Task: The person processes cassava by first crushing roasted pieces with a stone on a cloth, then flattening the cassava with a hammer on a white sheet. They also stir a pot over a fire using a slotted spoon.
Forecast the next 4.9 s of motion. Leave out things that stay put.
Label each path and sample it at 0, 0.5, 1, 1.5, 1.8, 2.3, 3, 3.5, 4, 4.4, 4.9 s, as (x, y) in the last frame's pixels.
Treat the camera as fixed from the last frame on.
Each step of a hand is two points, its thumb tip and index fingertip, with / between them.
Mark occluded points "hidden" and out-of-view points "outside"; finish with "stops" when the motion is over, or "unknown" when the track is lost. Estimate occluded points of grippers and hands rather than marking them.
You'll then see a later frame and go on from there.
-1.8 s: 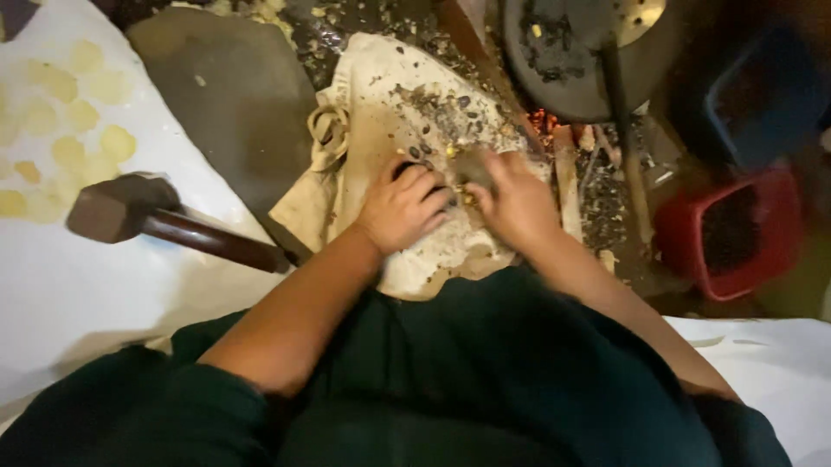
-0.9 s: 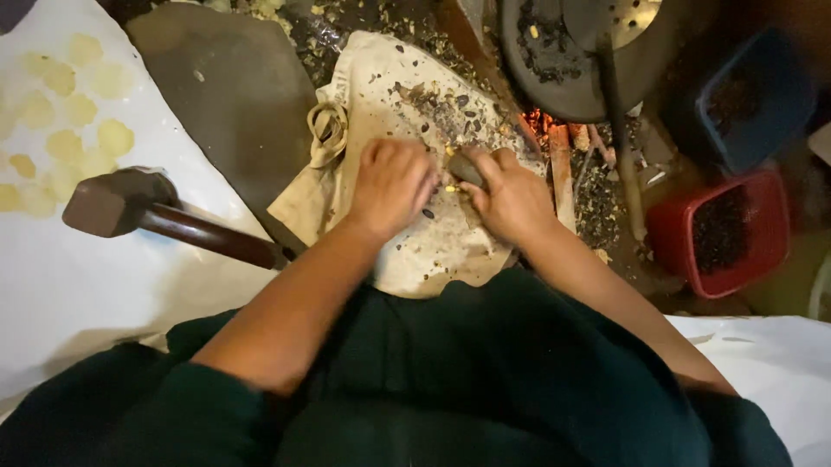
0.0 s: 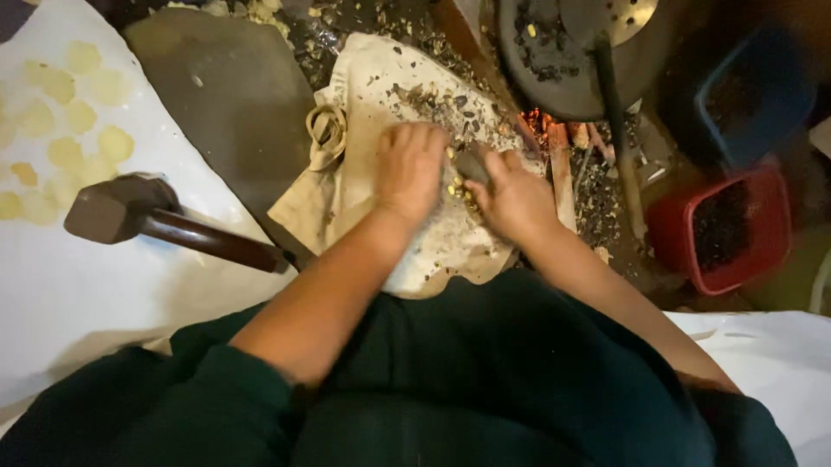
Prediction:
round grey stone: (470, 166) (491, 157) (490, 161) (490, 157) (479, 152) (474, 152) (501, 162) (493, 152) (493, 164) (470, 247) (474, 247)
long flat wooden stick: (562, 179) (562, 179) (562, 179) (562, 179) (562, 179) (562, 179) (562, 179) (562, 179) (562, 179) (562, 179) (579, 197)
left hand: (448, 159)/(447, 148) (436, 150)/(442, 149) (442, 174)/(444, 145) (407, 190)/(410, 156) (401, 187)/(406, 151) (416, 161)/(413, 153) (435, 158)/(439, 133) (409, 175)/(411, 142) (410, 177)/(417, 152) (464, 184)/(472, 179) (452, 230)/(452, 209)
right hand: (469, 187)/(476, 155) (482, 171)/(500, 145) (487, 180)/(500, 152) (487, 176)/(502, 146) (475, 171)/(492, 143) (473, 178)/(479, 151) (499, 187)/(514, 158) (482, 162)/(507, 132) (480, 184)/(502, 164) (463, 279)/(461, 237) (551, 227)/(565, 219)

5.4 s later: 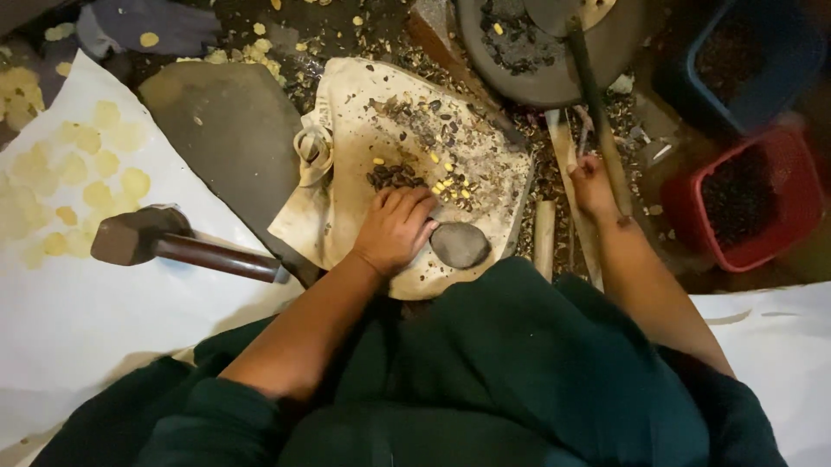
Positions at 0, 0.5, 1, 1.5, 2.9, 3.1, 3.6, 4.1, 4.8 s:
handful of yellow kernels: (451, 185) (451, 185) (451, 185) (451, 185) (469, 152) (440, 152) (388, 173) (361, 154) (321, 126)
left hand: (437, 224)/(435, 203) (438, 216)/(436, 194) (406, 202)/(417, 183) (450, 184)/(452, 182) (377, 165)/(387, 159) (387, 170)/(388, 159) (389, 139)/(402, 151) (357, 127)/(371, 132) (322, 82)/(333, 103)
right hand: (570, 163)/(575, 161) (533, 160)/(527, 146) (470, 185)/(472, 177) (488, 173)/(491, 169) (459, 166)/(459, 155) (439, 165)/(434, 151) (454, 189)/(446, 176) (441, 194)/(440, 188) (462, 155)/(453, 145)

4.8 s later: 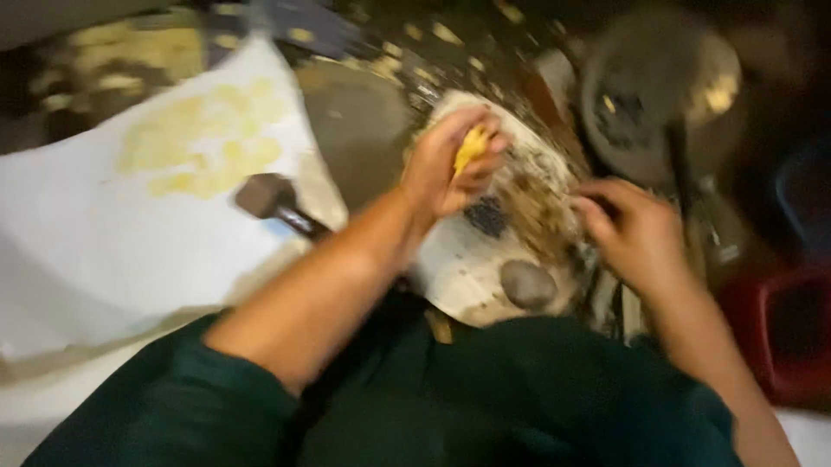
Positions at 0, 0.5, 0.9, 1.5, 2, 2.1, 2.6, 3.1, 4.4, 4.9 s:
hammer with dark handle: (279, 208) (303, 215) (346, 214) (343, 215) (375, 89) (342, 134) (312, 125) (305, 136) (306, 176) (271, 140)
handful of yellow kernels: (471, 147) (151, 203) hidden hidden hidden hidden hidden hidden hidden (179, 219)
left hand: (484, 112)/(487, 131) (163, 186)/(175, 183) (267, 177)/(272, 175) (260, 179)/(264, 176) (286, 143)/(274, 120) (267, 177)/(242, 149) (248, 197)/(240, 186) (273, 185)/(273, 181) (242, 198)/(236, 193) (212, 211)/(209, 207)
right hand: (580, 203)/(572, 192) (303, 241)/(315, 201) (323, 235)/(351, 225) (321, 236)/(344, 224) (351, 135)/(382, 125) (320, 163)/(353, 144) (285, 157)/(312, 142) (274, 168)/(310, 158) (287, 206)/(317, 183) (236, 178)/(263, 164)

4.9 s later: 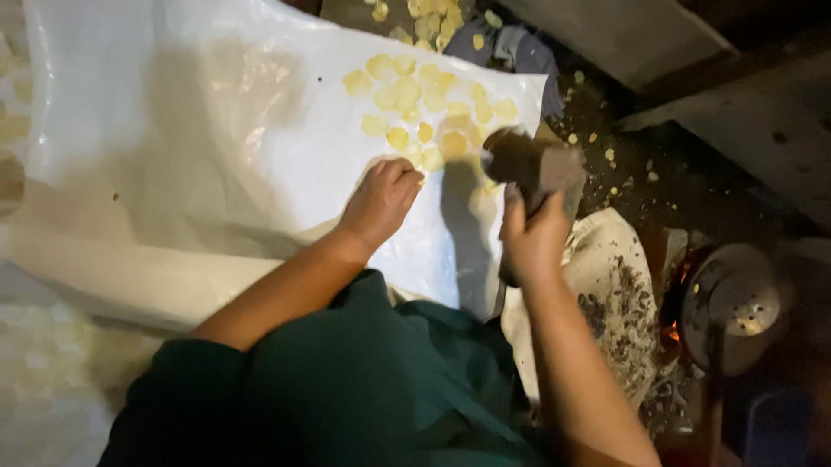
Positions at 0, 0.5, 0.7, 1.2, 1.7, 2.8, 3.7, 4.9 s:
hammer with dark handle: (532, 175) (624, 156) (549, 182) (491, 168) (591, 146) (443, 153) (412, 179) (476, 79)
handful of yellow kernels: (418, 183) (406, 183) (401, 183) (388, 182) hidden (351, 179) hidden hidden
left hand: (420, 185)/(419, 180) (446, 191)/(435, 188) (430, 191)/(426, 180) (391, 184)/(391, 176) (412, 186)/(406, 180) (354, 180)/(355, 176) (349, 156)/(341, 155) (352, 157)/(351, 154)
right hand: (504, 191)/(523, 192) (594, 181)/(558, 228) (494, 195)/(519, 190) (471, 187)/(493, 192) (502, 205)/(518, 213) (417, 182)/(445, 178) (406, 208)/(429, 191) (444, 118)/(459, 166)

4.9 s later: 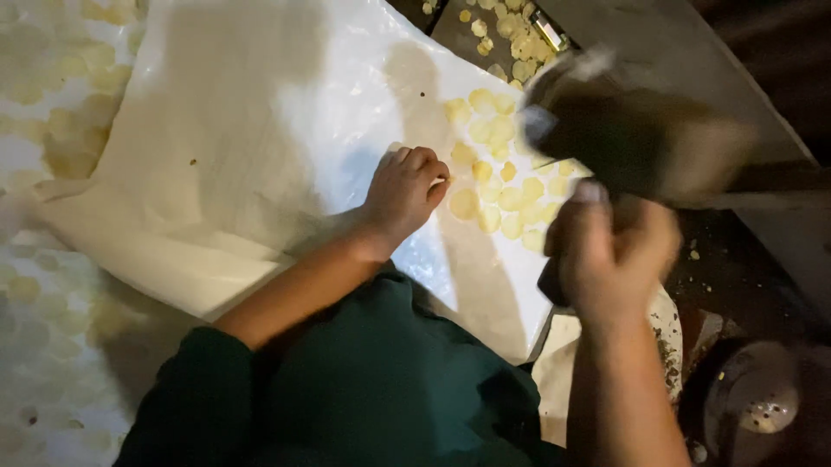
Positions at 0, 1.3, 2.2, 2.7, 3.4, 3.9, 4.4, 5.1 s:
hammer with dark handle: (623, 156) (461, 159) (467, 148) (453, 232) (554, 274) (547, 278) stops
long slotted metal spoon: (753, 418) (753, 418) (753, 418) (753, 418) (753, 418) (753, 418) (753, 418) outside
left hand: (442, 184)/(442, 181) (397, 195)/(404, 187) (385, 181)/(390, 160) (377, 184)/(393, 173) (498, 239)/(507, 195) (431, 254)/(450, 208) unknown
right hand: (585, 185)/(589, 231) (450, 183)/(470, 185) (451, 174)/(467, 188) (446, 261)/(467, 258) (537, 290)/(554, 291) outside outside outside

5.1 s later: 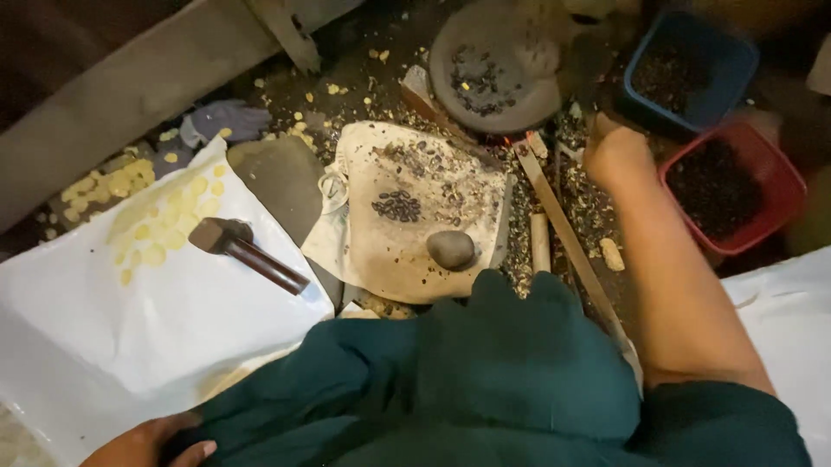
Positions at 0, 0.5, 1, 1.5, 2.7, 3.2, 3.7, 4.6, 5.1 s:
round grey stone: (451, 248) (451, 248) (451, 248) (451, 248) (474, 195) (451, 194) (452, 196) (443, 199) (432, 181)
long slotted metal spoon: (565, 91) (538, 86) (532, 80) (528, 89) (469, 98) stops
left hand: (214, 443)/(199, 421) (212, 410)/(203, 400) (207, 404)/(198, 388) (236, 382)/(236, 350) (423, 205)/(426, 200) (425, 204)/(426, 193) (421, 201)/(421, 193) (420, 199)/(417, 191) (409, 203)/(409, 191)
right hand: (589, 149)/(598, 118) (563, 151)/(567, 131) (565, 153)/(570, 131) (567, 161)/(569, 141) (461, 204)/(467, 187) (441, 206)/(443, 179) (442, 206)/(448, 184) (436, 210)/(443, 186) (422, 197)/(428, 172)

